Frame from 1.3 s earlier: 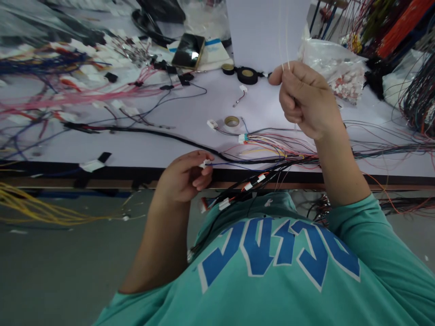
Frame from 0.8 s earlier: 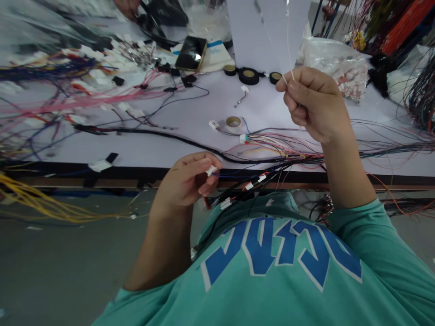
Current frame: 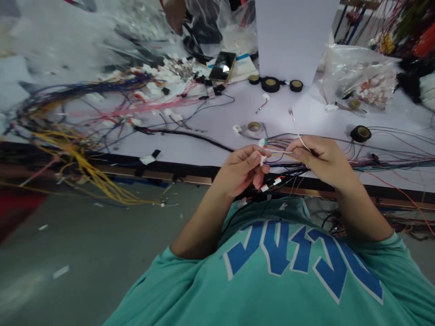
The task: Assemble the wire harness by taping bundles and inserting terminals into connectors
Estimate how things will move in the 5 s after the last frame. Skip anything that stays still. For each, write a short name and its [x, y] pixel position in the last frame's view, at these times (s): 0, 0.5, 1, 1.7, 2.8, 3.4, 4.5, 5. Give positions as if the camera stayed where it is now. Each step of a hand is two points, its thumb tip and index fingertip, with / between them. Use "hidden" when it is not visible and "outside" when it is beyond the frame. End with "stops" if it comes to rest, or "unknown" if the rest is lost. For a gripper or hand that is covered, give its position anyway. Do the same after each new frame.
white connector with blue wires: [263, 160] [252, 153] [258, 109] [359, 131] [384, 168] [376, 206] [314, 221] [290, 184]
pair of thin white wires: [300, 145] [348, 105] [371, 95] hidden hidden hidden hidden hidden
multicolored wire harness: [292, 161] [292, 161] [292, 161] [299, 158] [304, 159] [313, 160] [305, 163] [311, 160]
left hand: [267, 154]/[266, 157] [257, 144]/[257, 151] [250, 106]/[256, 103] [282, 135]/[281, 128] [277, 144]/[277, 144] [286, 141]/[287, 140] [273, 164]/[273, 162] [280, 139]/[275, 138]
right hand: [291, 150]/[285, 157] [321, 112]/[317, 118] [365, 81]/[365, 96] [330, 151]/[317, 156] [346, 144]/[339, 152] [341, 182]/[357, 157] [338, 173]/[324, 158] [311, 200]/[298, 200]

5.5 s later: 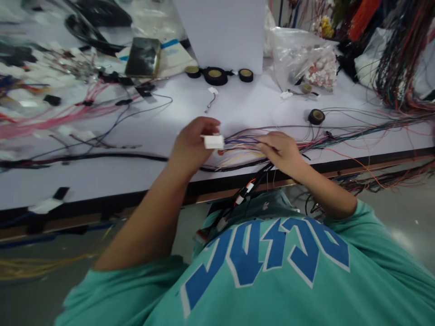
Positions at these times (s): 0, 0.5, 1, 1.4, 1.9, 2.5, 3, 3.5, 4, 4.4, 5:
white connector with blue wires: [213, 142] [185, 149] [195, 156] [201, 161] hidden hidden [216, 171] [220, 174] [220, 176] [221, 175] [226, 176]
pair of thin white wires: hidden hidden hidden [305, 115] [187, 171] [175, 172] [233, 167] [236, 171] [236, 175] stops
left hand: [222, 143]/[220, 130] [194, 148]/[195, 146] unknown
right hand: [253, 147]/[247, 145] [266, 147]/[256, 143] [302, 139]/[298, 137] [299, 121]/[300, 122] [199, 170]/[188, 172] [184, 176]/[178, 182] [231, 166]/[229, 177] [233, 170]/[234, 182] [232, 172]/[230, 183] [231, 174]/[228, 183] [234, 175]/[230, 183]

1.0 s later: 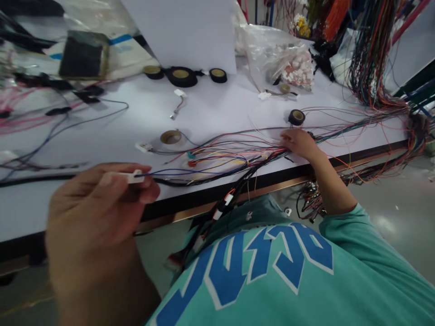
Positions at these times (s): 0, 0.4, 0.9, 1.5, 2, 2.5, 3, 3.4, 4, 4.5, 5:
white connector with blue wires: [149, 175] [161, 177] hidden hidden [185, 186] [190, 188] [192, 191] [192, 190] [199, 190] [204, 188] [203, 188]
pair of thin white wires: hidden [283, 116] [141, 193] [120, 198] [200, 182] [204, 187] [205, 191] [205, 192] [207, 191] [211, 190] [211, 194]
right hand: [284, 141]/[280, 139] [278, 123]/[279, 124] [157, 191]/[144, 193] [134, 201]/[127, 210] [197, 182]/[196, 194] [200, 185]/[203, 198] [199, 189]/[199, 200] [199, 191]/[196, 201] [202, 192]/[197, 202] [192, 196]/[202, 204] [203, 178]/[189, 173]

